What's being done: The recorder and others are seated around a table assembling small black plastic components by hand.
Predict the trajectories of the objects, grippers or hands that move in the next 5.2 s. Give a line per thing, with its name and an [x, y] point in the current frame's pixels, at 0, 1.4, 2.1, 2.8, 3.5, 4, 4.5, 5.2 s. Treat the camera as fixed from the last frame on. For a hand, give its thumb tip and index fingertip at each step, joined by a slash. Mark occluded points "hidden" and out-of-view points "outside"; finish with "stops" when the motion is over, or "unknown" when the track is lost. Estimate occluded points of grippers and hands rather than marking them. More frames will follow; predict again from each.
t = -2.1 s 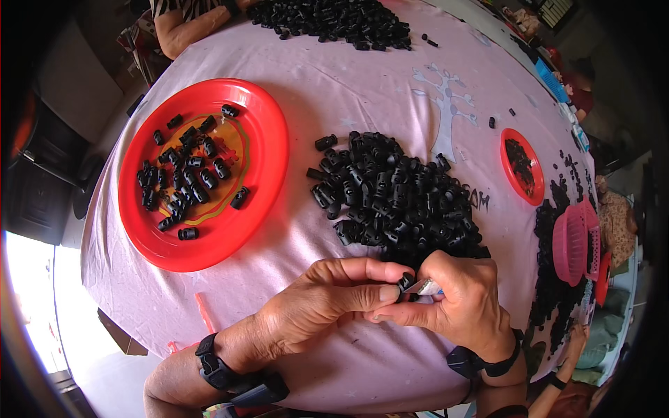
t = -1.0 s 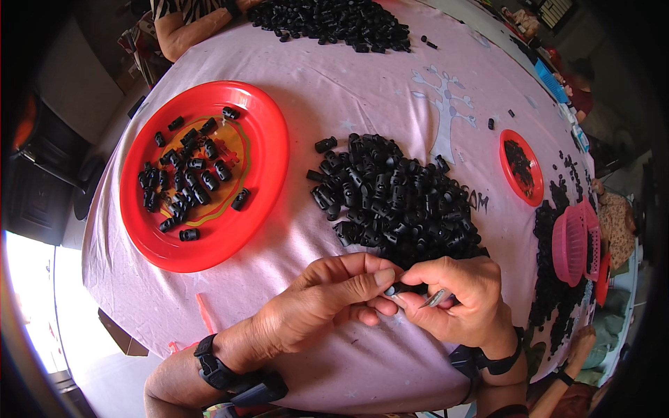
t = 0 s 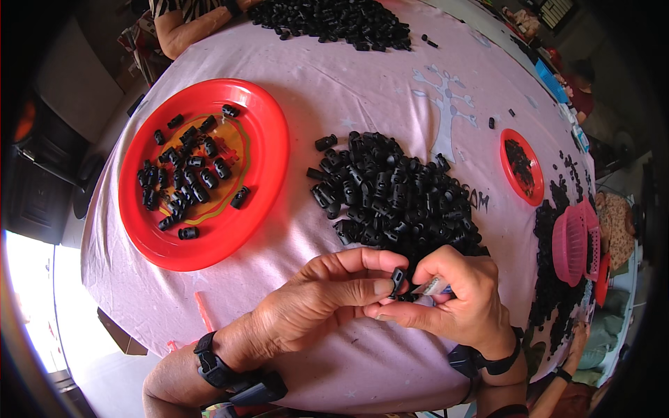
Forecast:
small utility knife with blue handle: [434, 287] hidden [424, 283] [424, 285] [422, 283] [421, 286] [420, 285] [427, 285]

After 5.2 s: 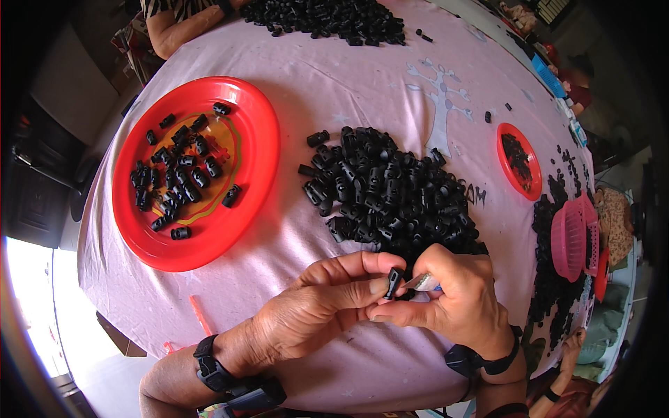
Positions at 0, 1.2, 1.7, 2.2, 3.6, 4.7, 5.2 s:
small utility knife with blue handle: [423, 283] [429, 292] [435, 289] [436, 295] [422, 287] stops
right hand: [379, 314]/[423, 283] [390, 305]/[406, 260] [412, 298]/[408, 271] [413, 295]/[409, 272] [377, 314]/[417, 284] [376, 313]/[423, 288] [377, 312]/[423, 288]

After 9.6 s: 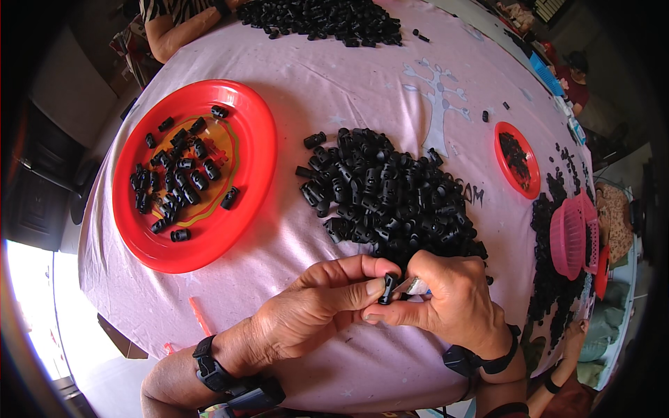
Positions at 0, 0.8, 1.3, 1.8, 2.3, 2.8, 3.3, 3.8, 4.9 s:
small utility knife with blue handle: [415, 286] [414, 288] [413, 288] [426, 294] [429, 295] [432, 292] [448, 282] [445, 286] [413, 289]
right hand: [373, 315]/[417, 287] [372, 317]/[417, 289] [371, 315]/[418, 289] [396, 306]/[398, 266] [407, 299]/[402, 273] [406, 295]/[402, 269] [414, 283]/[412, 270] [412, 291]/[409, 277] [374, 312]/[420, 289]

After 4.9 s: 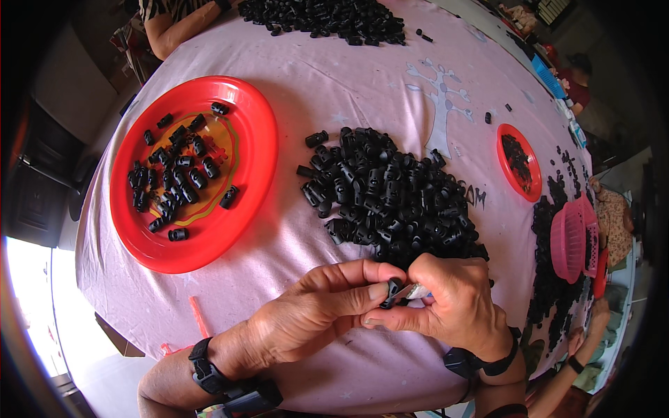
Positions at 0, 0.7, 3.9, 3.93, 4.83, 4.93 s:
small utility knife with blue handle: [416, 292] [418, 290] [419, 293] [419, 293] [437, 299] [438, 298]
right hand: [376, 315]/[423, 291] [375, 314]/[426, 291] [376, 320]/[425, 297] [376, 319]/[425, 297] [407, 307]/[404, 274] [409, 304]/[407, 275]

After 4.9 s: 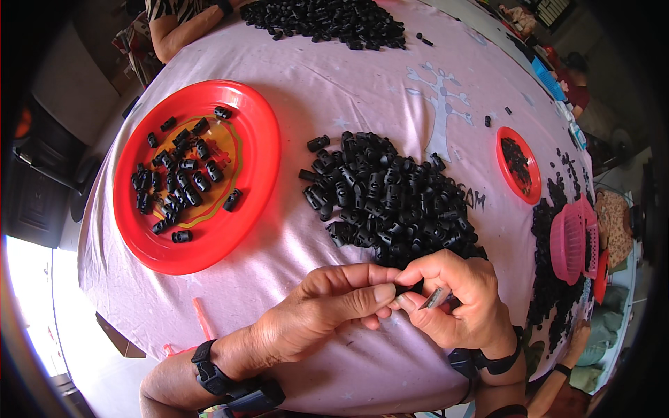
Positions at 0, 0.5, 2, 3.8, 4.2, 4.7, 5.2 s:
small utility knife with blue handle: [436, 299] [440, 296] [441, 289] hidden [419, 287] stops
right hand: [408, 305]/[406, 276] [409, 297]/[412, 277] [396, 308]/[420, 278] unknown

